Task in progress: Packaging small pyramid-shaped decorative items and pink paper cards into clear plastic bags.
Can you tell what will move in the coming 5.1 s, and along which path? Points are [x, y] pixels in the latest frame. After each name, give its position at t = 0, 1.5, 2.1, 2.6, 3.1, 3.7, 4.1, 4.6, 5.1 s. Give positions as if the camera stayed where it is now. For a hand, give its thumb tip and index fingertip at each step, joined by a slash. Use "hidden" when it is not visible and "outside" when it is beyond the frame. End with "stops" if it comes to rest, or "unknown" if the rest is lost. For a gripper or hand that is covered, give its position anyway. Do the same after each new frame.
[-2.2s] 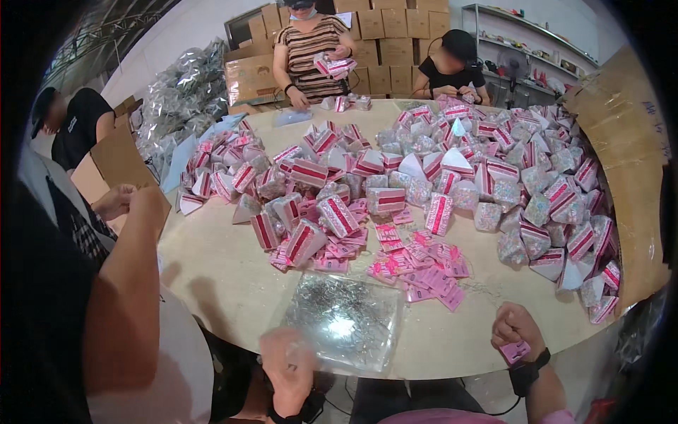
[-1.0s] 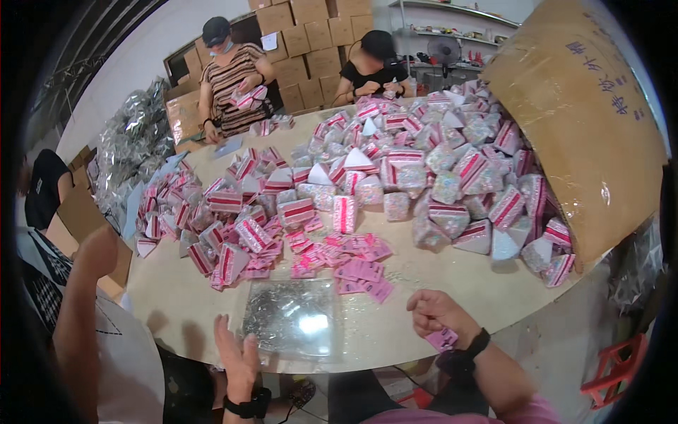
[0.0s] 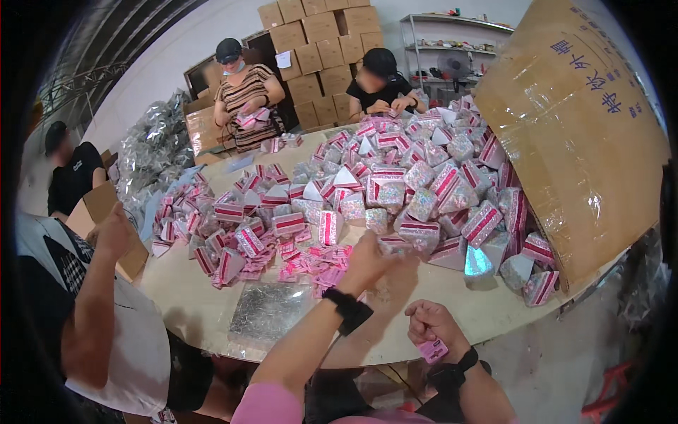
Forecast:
glittery cake-slice ornament: [394, 248] [357, 307] [357, 306] [357, 307] [377, 308] hidden hidden hidden hidden
glittery cake-slice ornament: [229, 267] [229, 267] [229, 267] [229, 267] [229, 267] [229, 267] [233, 264] [248, 263] [263, 246]
left hand: [402, 257]/[380, 238] [366, 325]/[341, 297] [369, 328]/[339, 297] [371, 328]/[341, 297] [377, 324]/[356, 296] [212, 249]/[213, 250] [230, 279]/[229, 270] [247, 283]/[248, 255] [256, 273]/[267, 253]
right hand: [417, 309]/[409, 314] [379, 324]/[376, 318] [381, 327]/[377, 317] [374, 330]/[375, 322] [382, 319]/[387, 287] [415, 315]/[409, 312] [409, 317]/[404, 318] [260, 266]/[241, 250] [274, 244]/[259, 224]

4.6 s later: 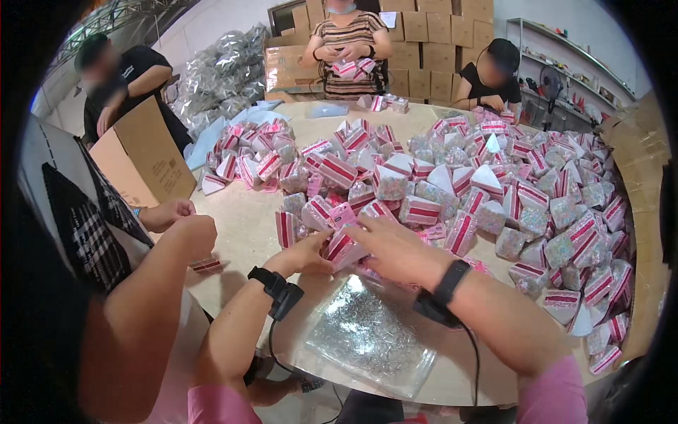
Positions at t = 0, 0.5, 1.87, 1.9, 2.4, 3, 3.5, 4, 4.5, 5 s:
clear plastic tray of metal pins: [371, 337] [371, 337] [371, 337] [371, 337] [371, 337] [371, 337] [371, 337] [368, 325] stops
glittery cake-slice ornament: [345, 247] [371, 230] hidden hidden hidden hidden hidden hidden hidden hidden
glittery cake-slice ornament: [460, 234] hidden [510, 243] [512, 247] [536, 276] hidden hidden hidden hidden hidden
left hand: [333, 268]/[340, 232] [353, 262]/[369, 237] [305, 314]/[297, 293] [306, 317]/[298, 300] [298, 303]/[298, 302] [302, 314]/[298, 304] [308, 325]/[303, 310] [309, 325]/[304, 312] [308, 325]/[306, 321] [304, 323]/[303, 320]
right hand: [371, 261]/[351, 232] [392, 234]/[380, 202] [531, 249]/[513, 248] [532, 252]/[514, 250] [554, 279]/[533, 278] [411, 216]/[412, 191] [394, 203]/[396, 182] [361, 234]/[356, 223] [387, 251]/[378, 232] [400, 252]/[391, 217]

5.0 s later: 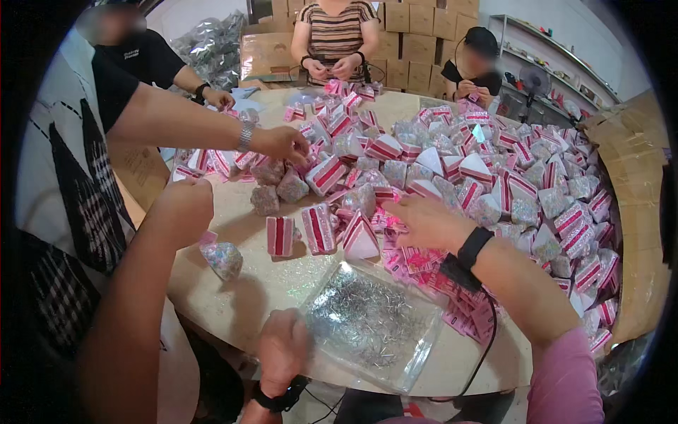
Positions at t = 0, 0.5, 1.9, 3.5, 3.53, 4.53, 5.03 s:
clear plastic tray of metal pins: [369, 323] [365, 329] [391, 330] stops
glittery cake-slice ornament: [359, 238] [311, 209] [336, 226] stops
pink paper tag: hidden hidden hidden hidden hidden [479, 274] [495, 292]
left hand: [301, 324]/[300, 320] [300, 325]/[298, 319] [387, 383]/[391, 368] [497, 348]/[504, 331] [502, 337]/[509, 322] [485, 272]/[483, 257] [486, 284]/[485, 277]
right hand: [399, 243]/[388, 206] [317, 221]/[320, 191] [521, 376]/[521, 368] [527, 328]/[522, 327] [527, 328]/[522, 328] [525, 332]/[524, 330] [518, 322]/[516, 322]

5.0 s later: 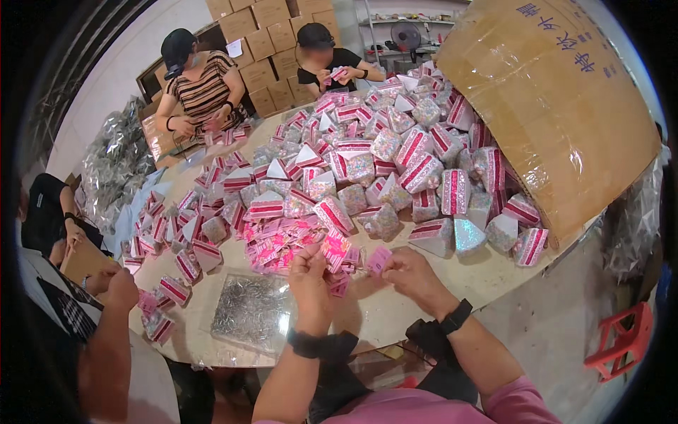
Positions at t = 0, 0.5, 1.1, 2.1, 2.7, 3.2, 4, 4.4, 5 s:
glittery cake-slice ornament: [378, 220] [378, 220] [378, 220] [378, 220] [378, 220] [384, 217] [369, 292] [355, 291] [353, 290]
pink paper tag: [335, 252] [362, 281] hidden hidden hidden [454, 325] hidden hidden hidden
left hand: [319, 250]/[317, 244] [353, 274]/[357, 269] [384, 293]/[379, 286] [385, 340]/[379, 338] [394, 314]/[394, 328] [392, 234]/[397, 221] [362, 306]/[365, 285] [358, 311]/[343, 285] [359, 311]/[341, 289]
right hand: [386, 269]/[386, 269] [393, 260]/[393, 259] [392, 278]/[390, 277] [386, 334]/[384, 334] [401, 331]/[400, 322] [440, 290]/[433, 290] [414, 312]/[408, 302] [388, 317]/[380, 308] [382, 317]/[374, 307]

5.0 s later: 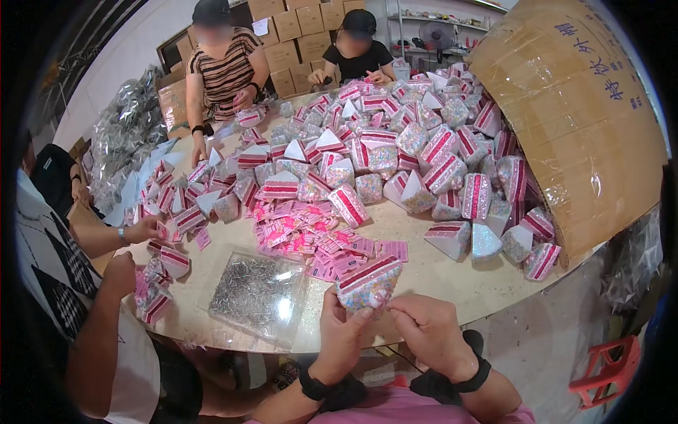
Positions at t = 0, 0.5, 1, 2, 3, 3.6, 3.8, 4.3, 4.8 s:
pink paper tag: [391, 250] [391, 250] [391, 250] [398, 252] [370, 305] stops
left hand: [372, 307]/[353, 281] [384, 314]/[350, 285] [388, 311]/[354, 282] [374, 273]/[371, 250] [363, 303]/[364, 305] stops
right hand: [396, 315]/[388, 304] [403, 314]/[398, 306] [396, 303]/[400, 268] [401, 260]/[407, 242] [388, 260]/[388, 257] [390, 245]/[394, 247] [391, 244]/[396, 248] [394, 248]/[393, 252] [401, 251]/[391, 248]

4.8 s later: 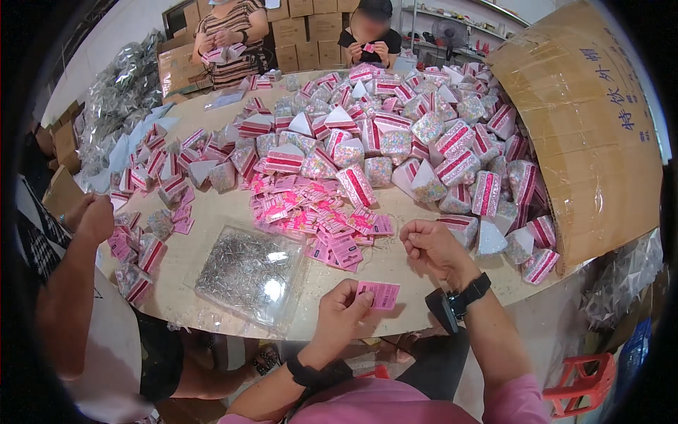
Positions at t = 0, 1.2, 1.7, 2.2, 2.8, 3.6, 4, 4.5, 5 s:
pink paper tag: [378, 295] [388, 298] [349, 294] [356, 295] [374, 299] [418, 331] hidden hidden hidden
left hand: [368, 293]/[370, 295] [376, 288]/[376, 270] [353, 281]/[367, 278] [361, 280]/[370, 278] [362, 281]/[368, 280] [394, 290]/[389, 288] [414, 332]/[428, 300] [417, 326]/[412, 327] [448, 290]/[437, 297]
right hand: [407, 240]/[398, 235] [424, 269]/[416, 263] [402, 284]/[395, 278] [383, 290]/[383, 285] [395, 276]/[393, 270] [401, 285]/[397, 285] [406, 321]/[402, 326] [418, 328]/[417, 320] [455, 323]/[453, 316]

